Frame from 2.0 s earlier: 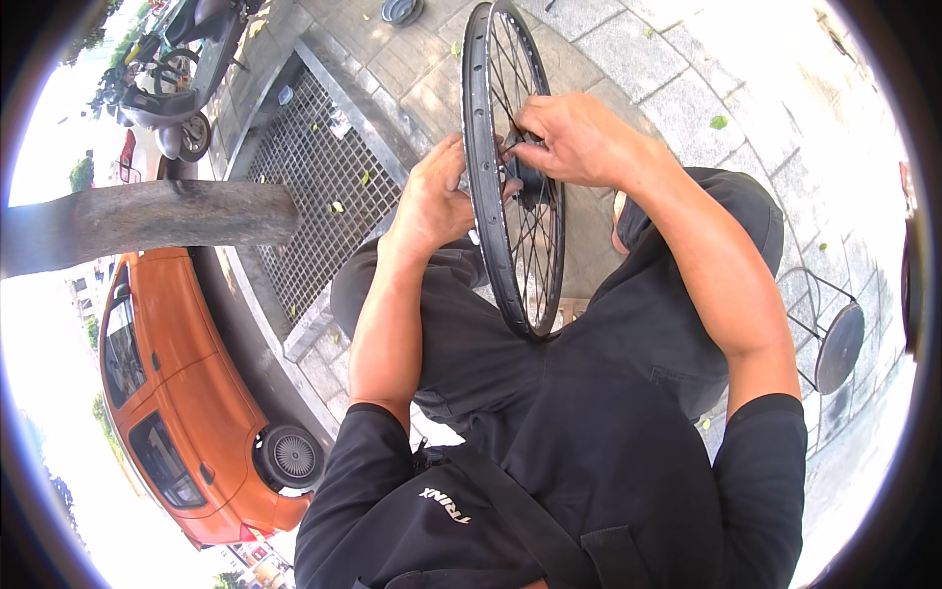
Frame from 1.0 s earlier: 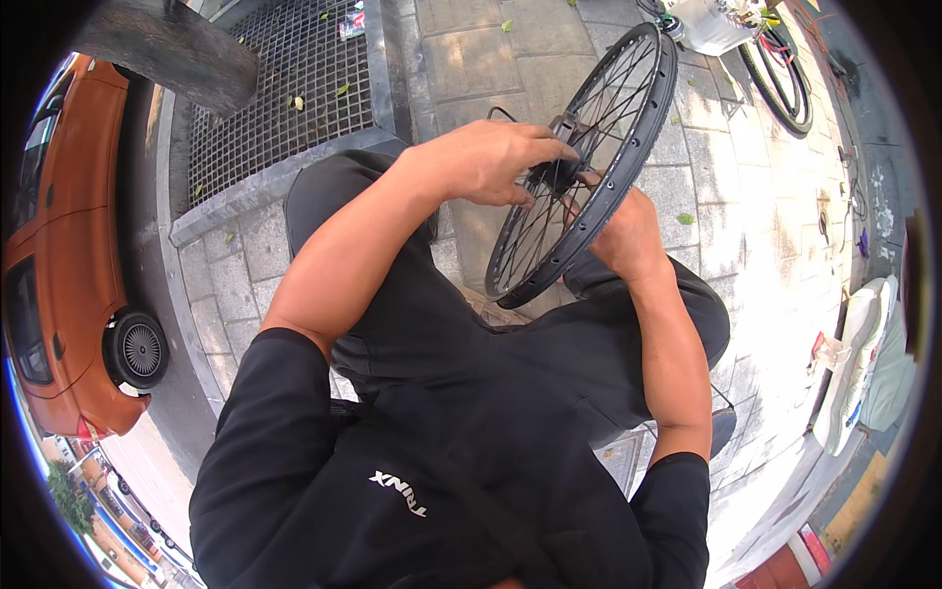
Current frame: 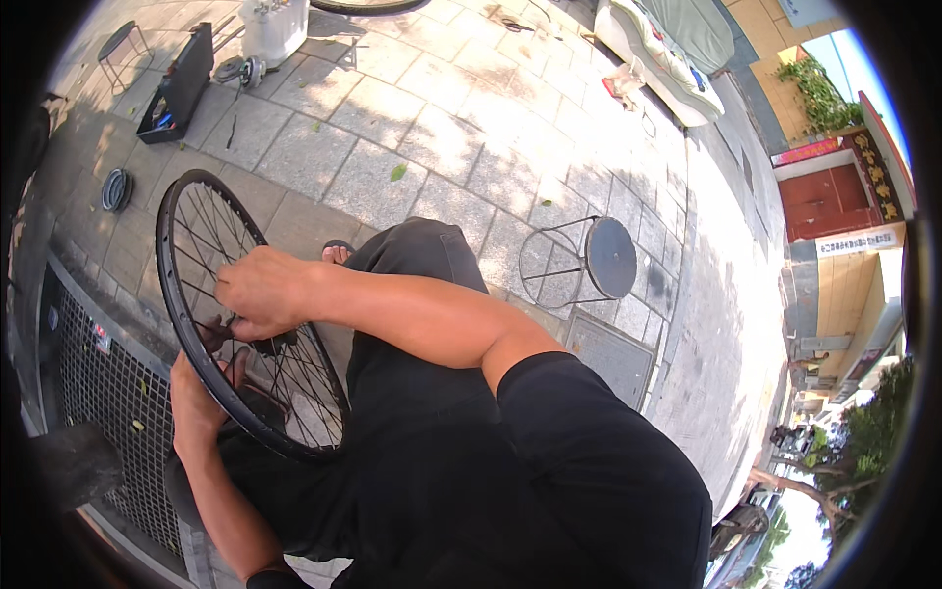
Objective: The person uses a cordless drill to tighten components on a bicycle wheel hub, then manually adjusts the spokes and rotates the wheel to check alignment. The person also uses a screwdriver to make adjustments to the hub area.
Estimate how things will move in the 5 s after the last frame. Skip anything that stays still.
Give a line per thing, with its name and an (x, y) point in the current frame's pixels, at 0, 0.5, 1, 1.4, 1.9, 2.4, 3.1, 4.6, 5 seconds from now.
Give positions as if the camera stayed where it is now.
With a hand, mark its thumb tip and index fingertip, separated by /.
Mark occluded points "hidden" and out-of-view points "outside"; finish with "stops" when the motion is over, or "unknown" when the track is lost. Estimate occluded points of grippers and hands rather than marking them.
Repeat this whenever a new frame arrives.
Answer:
black bicycle wheel with hub motor: (256, 317) (257, 323) (227, 318) (223, 304) (238, 318) (237, 309) (246, 300) (272, 291) (259, 296)
left hand: (238, 358)/(217, 327) (234, 354)/(220, 330) (207, 297)/(185, 278) (214, 320)/(193, 286) (283, 348)/(260, 334) (238, 337)/(230, 309) (233, 314)/(226, 293) (279, 354)/(281, 364) (273, 342)/(278, 356)
right hand: (241, 328)/(243, 298) (238, 322)/(243, 305) (278, 356)/(240, 325) (250, 336)/(219, 306) (270, 324)/(233, 301) (251, 298)/(249, 262) (271, 326)/(299, 316) (281, 345)/(278, 367) (276, 340)/(282, 368)

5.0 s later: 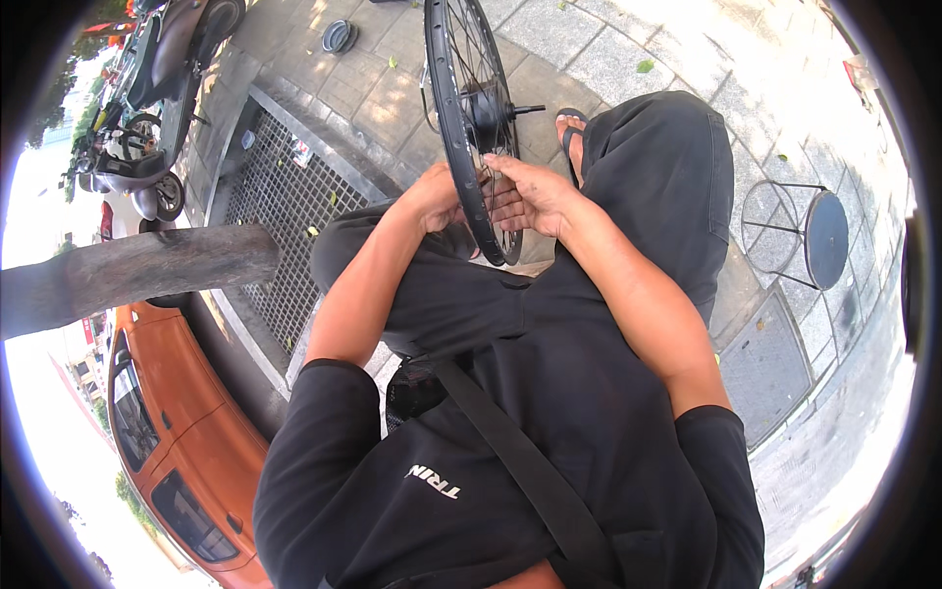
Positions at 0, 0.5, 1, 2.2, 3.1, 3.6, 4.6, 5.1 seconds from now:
black bicycle wheel with hub motor: (480, 118) (474, 118) (468, 114) (498, 116) (494, 123) (496, 132) (489, 78) (492, 69)
left hand: (483, 166)/(484, 181) (469, 163)/(481, 178) (475, 155)/(481, 169) (490, 148)/(495, 163) (452, 128)/(445, 130) (470, 150)/(465, 144) (395, 57)/(433, 113) (422, 51)/(452, 92)
right hand: (488, 156)/(485, 190) (477, 155)/(478, 181) (475, 133)/(479, 170) (548, 124)/(552, 123) (546, 124)/(546, 124) (543, 128)/(542, 127) (517, 65)/(530, 78) (513, 48)/(535, 60)

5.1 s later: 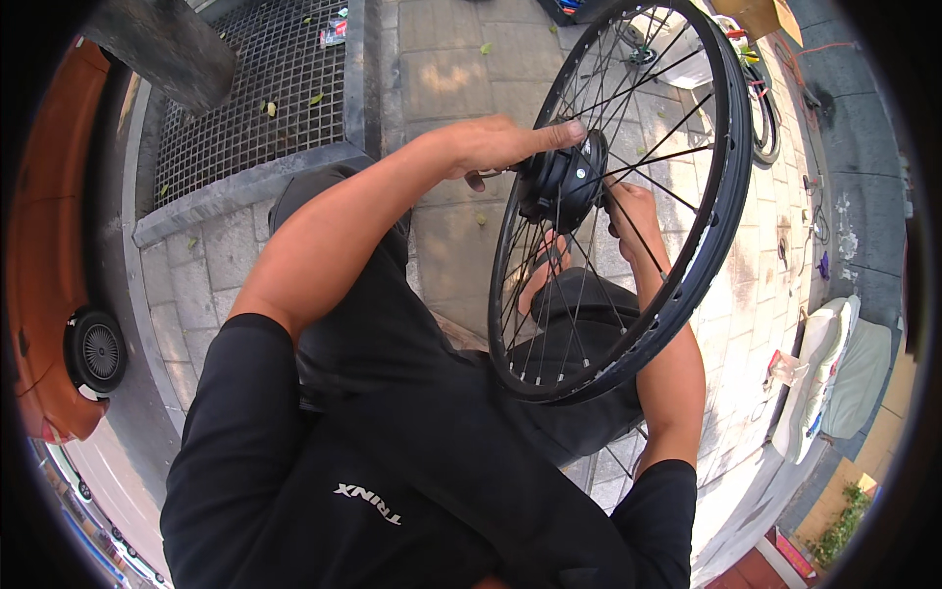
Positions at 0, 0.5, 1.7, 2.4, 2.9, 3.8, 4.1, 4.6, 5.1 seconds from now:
left hand: (582, 135)/(532, 158) (567, 234)/(510, 203) (550, 225)/(503, 142) (574, 226)/(518, 152) (555, 254)/(504, 169) (512, 219)/(529, 130) (575, 209)/(515, 151) (514, 247)/(533, 131) (553, 238)/(525, 115)
right hand: (604, 176)/(607, 201) (599, 197)/(603, 219) (590, 207)/(587, 206) (612, 170)/(601, 182) (602, 192)/(607, 215) (609, 195)/(604, 217) (616, 190)/(607, 213) (615, 184)/(605, 208) (622, 182)/(604, 196)

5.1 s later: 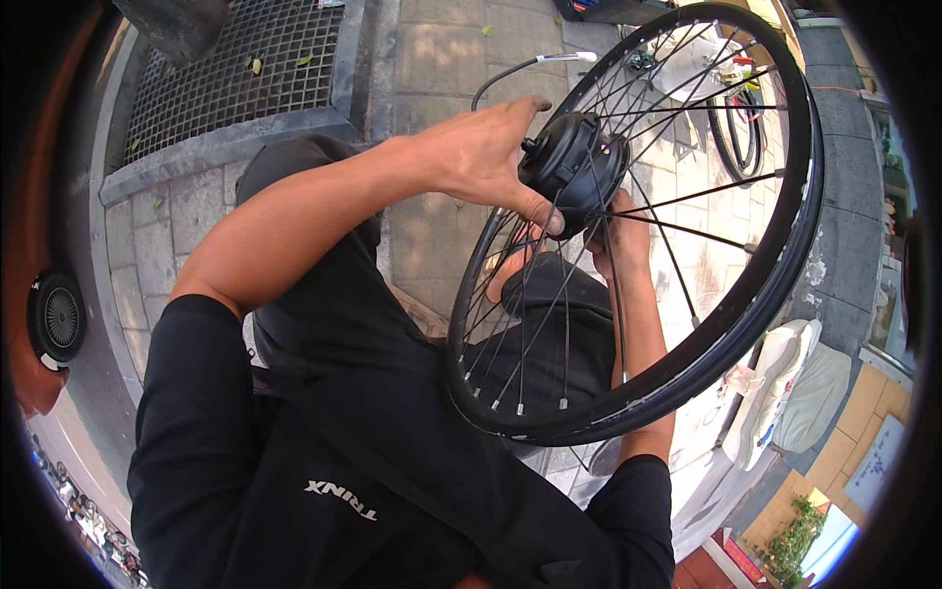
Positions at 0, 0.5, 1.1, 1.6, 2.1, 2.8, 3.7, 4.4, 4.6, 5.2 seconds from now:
left hand: (551, 233)/(533, 104) (590, 157)/(505, 114) (553, 211)/(528, 107) (564, 218)/(515, 116) (576, 74)/(529, 95) (580, 81)/(534, 101) (578, 104)/(522, 121) (564, 220)/(511, 132) (578, 209)/(509, 137) (581, 89)/(521, 140)

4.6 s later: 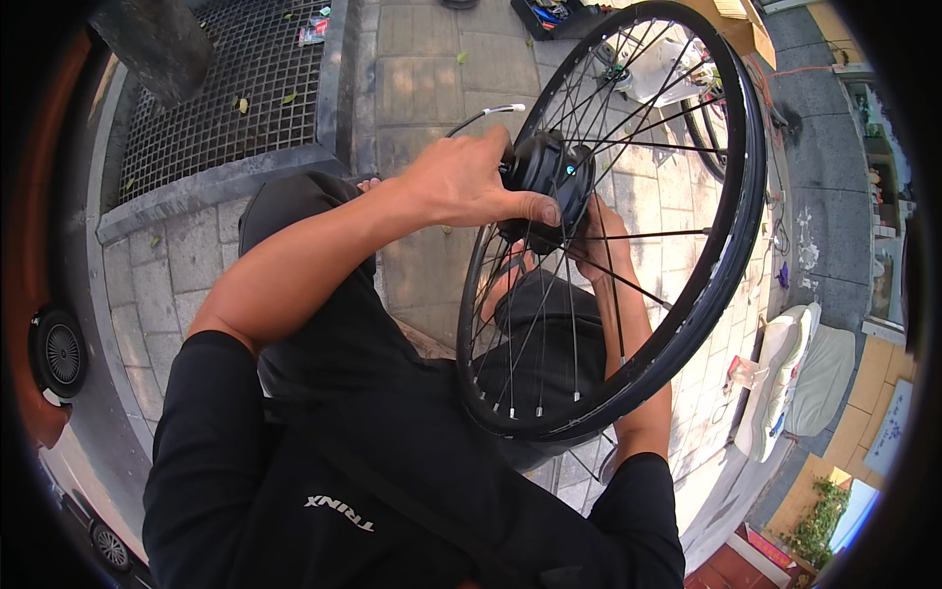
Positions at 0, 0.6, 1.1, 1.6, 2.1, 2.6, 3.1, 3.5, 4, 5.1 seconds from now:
black bicycle wheel with hub motor: (568, 194) (564, 189) (570, 194) (567, 197) (566, 192) (560, 182) (560, 182) (556, 184) (549, 189) (538, 177)
left hand: (554, 223)/(486, 161) (548, 108)/(498, 163) (543, 244)/(501, 137) (516, 271)/(512, 131) (569, 171)/(493, 138) (534, 94)/(489, 141) (534, 93)/(491, 130) (556, 132)/(487, 135) (531, 225)/(487, 132) (516, 98)/(467, 148)
right hand: (589, 195)/(582, 218) (589, 186)/(581, 206) (587, 186)/(577, 204) (586, 183)/(575, 206) (595, 186)/(581, 203) (586, 178)/(579, 198) (585, 178)/(574, 195) (580, 179)/(572, 197) (571, 186)/(568, 207) (555, 170)/(544, 193)

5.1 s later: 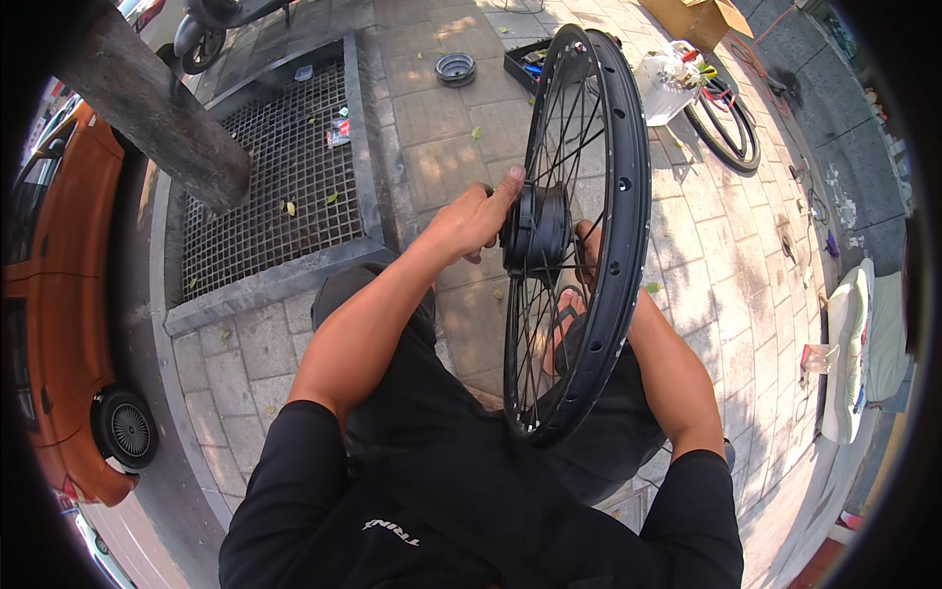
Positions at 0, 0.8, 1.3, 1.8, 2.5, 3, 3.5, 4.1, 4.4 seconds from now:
black bicycle wheel with hub motor: (559, 231) (526, 282) (492, 286) (499, 286) (505, 287) (505, 283) (520, 287) (545, 294) (541, 293)
left hand: (519, 167)/(494, 220) (495, 252)/(490, 281) (463, 301)/(465, 293) (455, 294)/(453, 286) (469, 291)/(474, 281) (468, 289)/(466, 284) (484, 289)/(476, 282) (503, 286)/(496, 289) (495, 288)/(492, 281)
right hand: (574, 220)/(570, 243) (541, 273)/(553, 288) (544, 291)/(547, 287) (557, 295)/(560, 296) (560, 301)/(558, 292) (551, 298)/(552, 284) (566, 298)/(564, 294) (580, 300)/(566, 299) (582, 303)/(568, 301)

